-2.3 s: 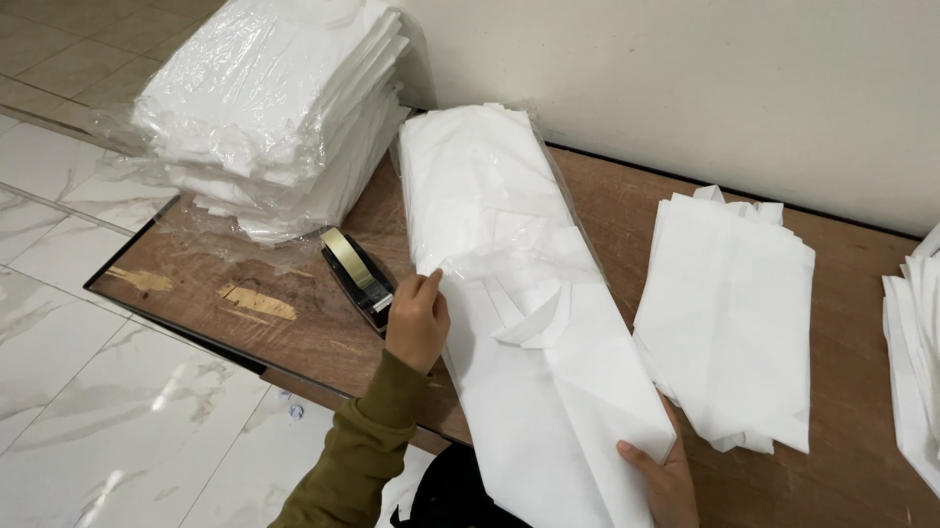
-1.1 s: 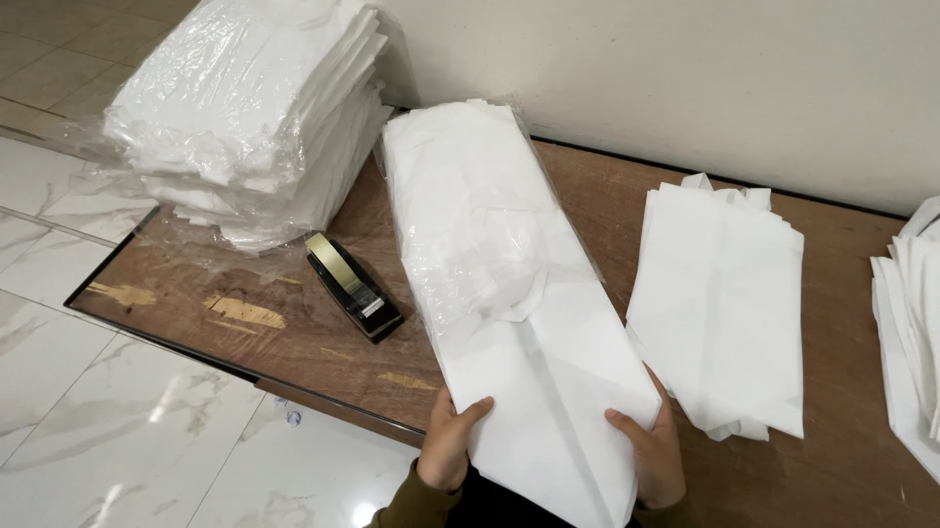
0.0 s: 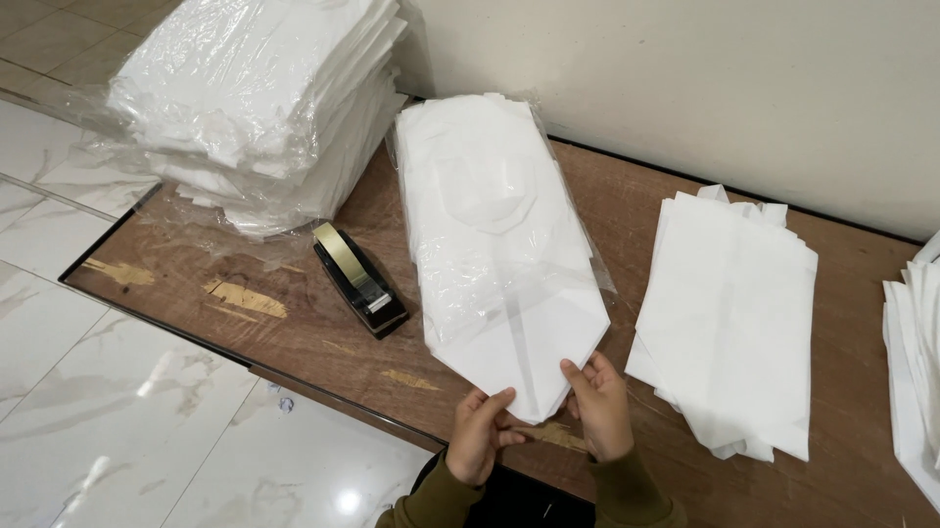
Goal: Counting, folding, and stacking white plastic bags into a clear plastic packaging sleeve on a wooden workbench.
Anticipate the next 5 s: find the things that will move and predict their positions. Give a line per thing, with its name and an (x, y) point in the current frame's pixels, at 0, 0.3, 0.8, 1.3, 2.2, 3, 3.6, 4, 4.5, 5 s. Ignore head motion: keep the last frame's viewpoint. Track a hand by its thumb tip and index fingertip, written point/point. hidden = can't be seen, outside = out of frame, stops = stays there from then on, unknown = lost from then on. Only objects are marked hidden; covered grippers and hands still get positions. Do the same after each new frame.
bunch of white bags: (504, 279) (494, 236) (486, 204) (488, 187) stops
bunch of white bags: (727, 323) (727, 323) (727, 323) (727, 323) (727, 323) (726, 321) (707, 322) (697, 307) (703, 330) (719, 314)
left hand: (512, 389)/(511, 381) (500, 335)/(498, 332) (512, 310)/(510, 312) (500, 274)/(495, 278) (571, 323)/(569, 325) (666, 340)/(644, 316) (632, 340)/(627, 323) (614, 321)/(608, 310) (647, 323)/(634, 288) (685, 321)/(689, 300)
right hand: (565, 361)/(569, 346) (553, 324)/(560, 315) (543, 287)/(550, 281) (525, 263)/(533, 246) (584, 336)/(580, 302) (790, 363)/(812, 374) (768, 353)/(795, 354) (779, 344)/(807, 343) (763, 347)/(787, 333) (741, 367)/(771, 315)

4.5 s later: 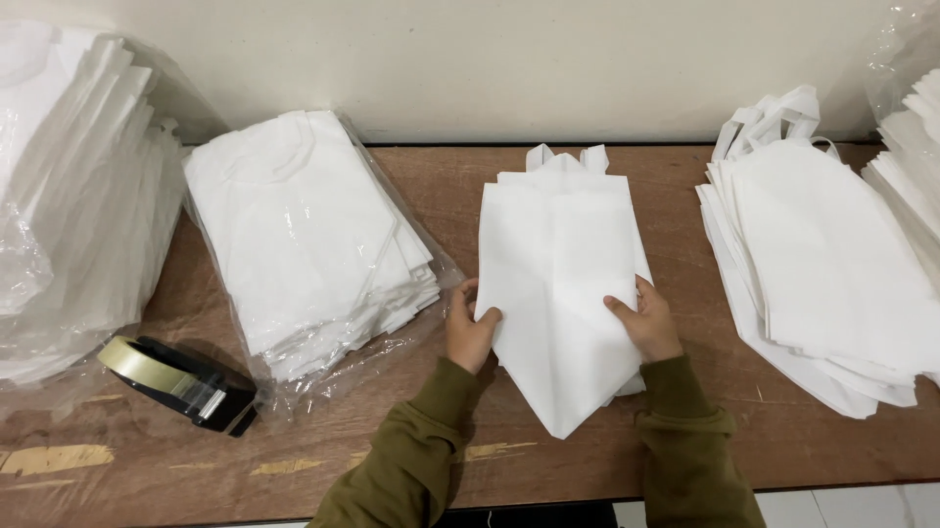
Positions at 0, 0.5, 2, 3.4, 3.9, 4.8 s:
bunch of white bags: (558, 296) (558, 282) (504, 427) (440, 371) (441, 422) (443, 378)
clear plastic packaging sleeve: (311, 252) (311, 252) (311, 252) (281, 246) (283, 257) (287, 255)
left hand: (499, 315)/(479, 283) (512, 314)/(519, 285) (283, 378)/(326, 325) (270, 371)/(288, 299) (244, 390)/(284, 301) (275, 376)/(303, 357)
right hand: (608, 296)/(625, 273) (592, 325)/(602, 265) (584, 464)/(558, 467) (513, 429)/(490, 383) (487, 400)/(464, 398) (502, 337)/(484, 313)

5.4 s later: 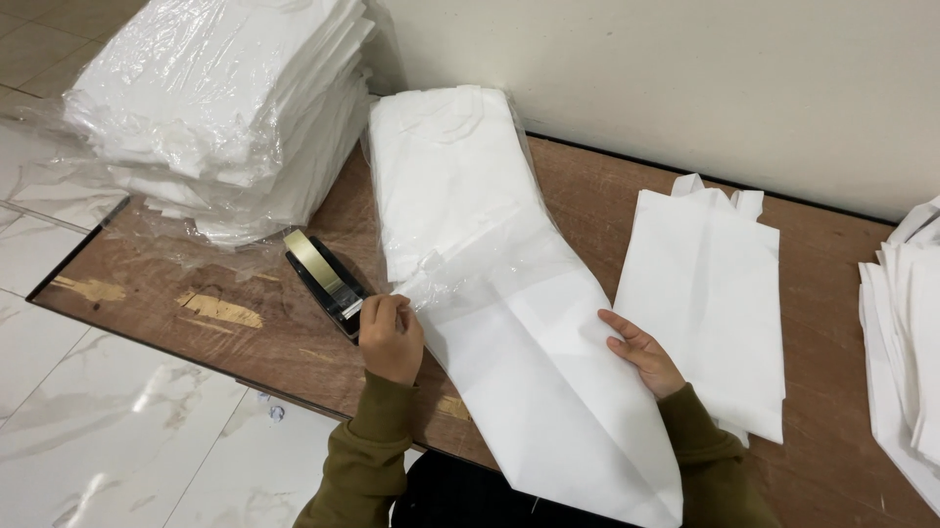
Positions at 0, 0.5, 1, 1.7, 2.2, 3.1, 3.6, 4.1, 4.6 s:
bunch of white bags: (536, 359) (533, 353) (535, 351) (510, 323) (494, 323) (485, 287) (481, 271) (471, 230) (467, 227)
left hand: (398, 305)/(407, 303) (476, 377)/(450, 360) (485, 393)/(480, 370) (434, 344)/(428, 327) (469, 413)/(444, 382) (436, 366)/(438, 330) (445, 324)/(454, 301) (448, 290)/(460, 285) (449, 273)/(462, 284)
right hand: (615, 343)/(602, 315) (607, 337)/(604, 312) (614, 336)/(620, 316) (592, 351)/(580, 324) (583, 358)/(577, 323) (580, 341)/(562, 292) (571, 333)/(555, 285) (584, 287)/(564, 252) (584, 285)/(563, 253)

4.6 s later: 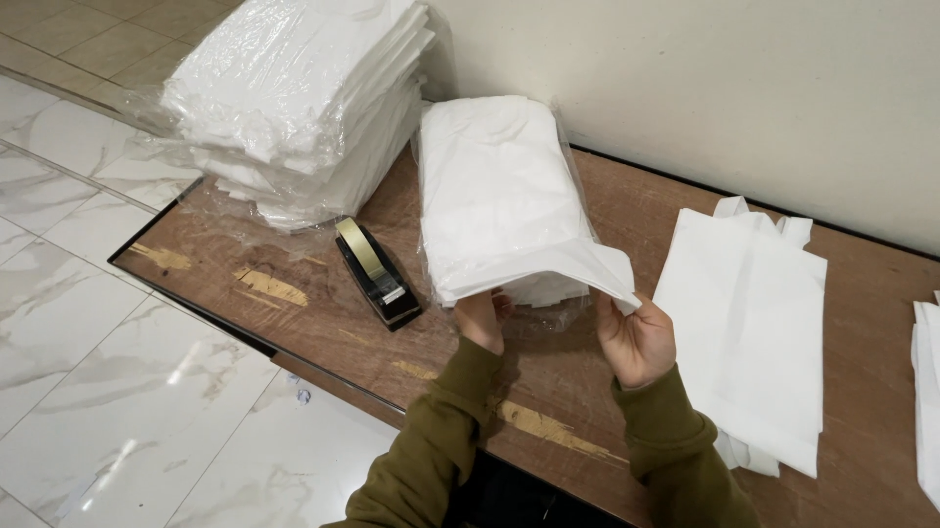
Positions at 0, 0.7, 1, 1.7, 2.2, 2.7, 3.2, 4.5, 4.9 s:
bunch of white bags: (511, 227) (516, 246) (513, 261) (518, 267) (508, 234) (503, 208) (504, 197) stops
left hand: (488, 271)/(499, 283) (463, 268)/(474, 262) (448, 285)/(465, 273) (480, 324)/(457, 294) (473, 300)/(471, 298) (497, 298)/(493, 301) (520, 298)/(514, 300) (530, 275)/(511, 249) (644, 364)/(620, 341)
right hand: (623, 291)/(604, 258) (616, 311)/(599, 277) (601, 319)/(598, 275) (593, 318)/(605, 286) (558, 297)/(570, 287) (550, 256)/(569, 250) (539, 268)/(550, 251) (547, 320)/(547, 277) (796, 358)/(806, 344)

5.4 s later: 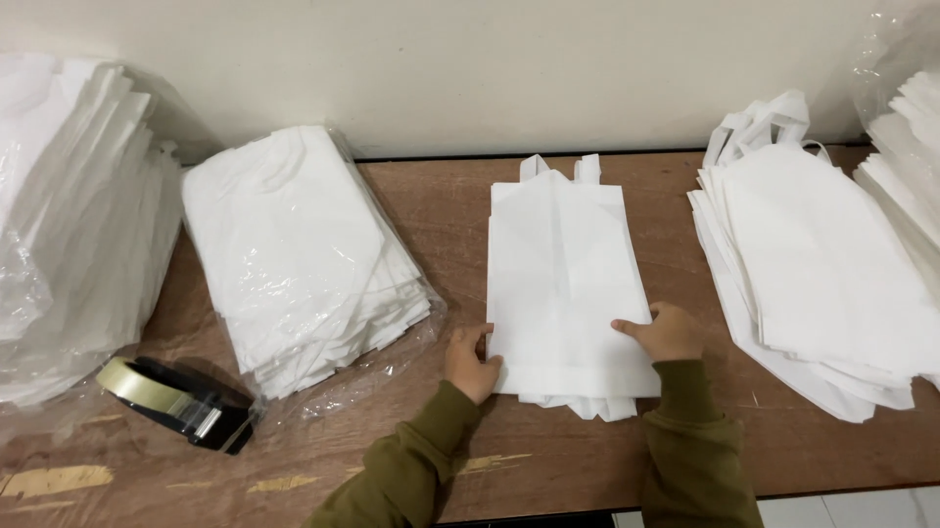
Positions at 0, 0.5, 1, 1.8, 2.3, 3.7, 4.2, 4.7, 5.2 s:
bunch of white bags: (567, 290) (557, 307) (553, 316) (540, 316) (503, 395) (425, 453) (398, 461) (394, 418) (343, 379)
left hand: (497, 355)/(489, 328) (511, 348)/(469, 325) (509, 372)/(503, 331) (500, 342)/(478, 302) (448, 495)/(430, 432) (369, 515)/(368, 503) (333, 514)/(338, 473) (308, 439)/(309, 407) (305, 497)/(306, 451)
right hand: (613, 319)/(650, 313) (606, 315)/(643, 313) (604, 317)/(631, 324) (585, 340)/(589, 291) (594, 421)/(579, 369) (517, 451)/(489, 387) (485, 441)/(467, 387) (488, 408)/(487, 358) (432, 370)/(438, 325)

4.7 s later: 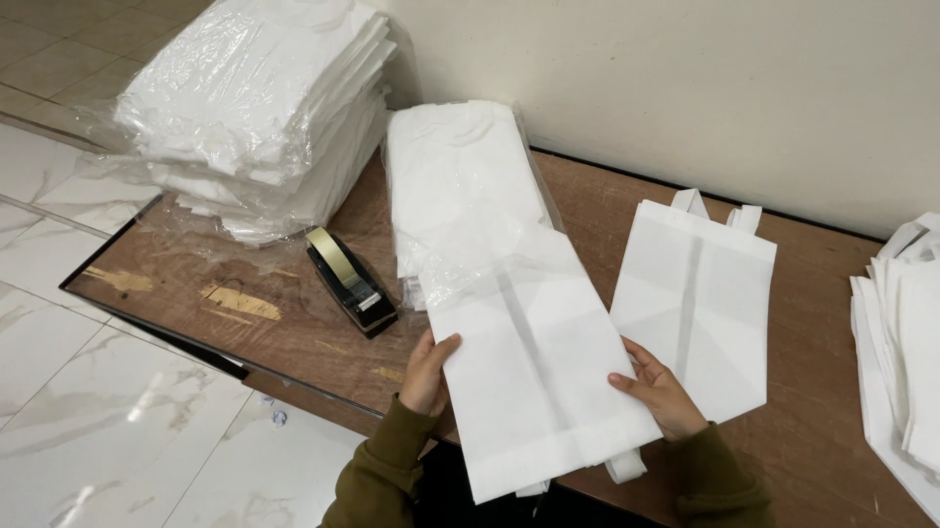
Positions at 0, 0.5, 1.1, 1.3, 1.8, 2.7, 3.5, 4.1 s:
bunch of white bags: (526, 352) (500, 302) (485, 247) (482, 229) (477, 215) (462, 202) (462, 196) (463, 192)
left hand: (457, 338)/(456, 318) (447, 378)/(442, 351) (442, 336)/(433, 321) (441, 318)/(431, 311) (472, 314)/(452, 299) (463, 270)/(438, 247) (457, 258)/(432, 246) (445, 256)/(432, 242)
right hand: (611, 377)/(615, 339) (575, 323)/(584, 292) (572, 291)/(570, 287) (571, 309)/(561, 302) (526, 312)/(525, 290) (507, 290)/(510, 269) (514, 264)/(519, 254) (528, 271)/(535, 240)

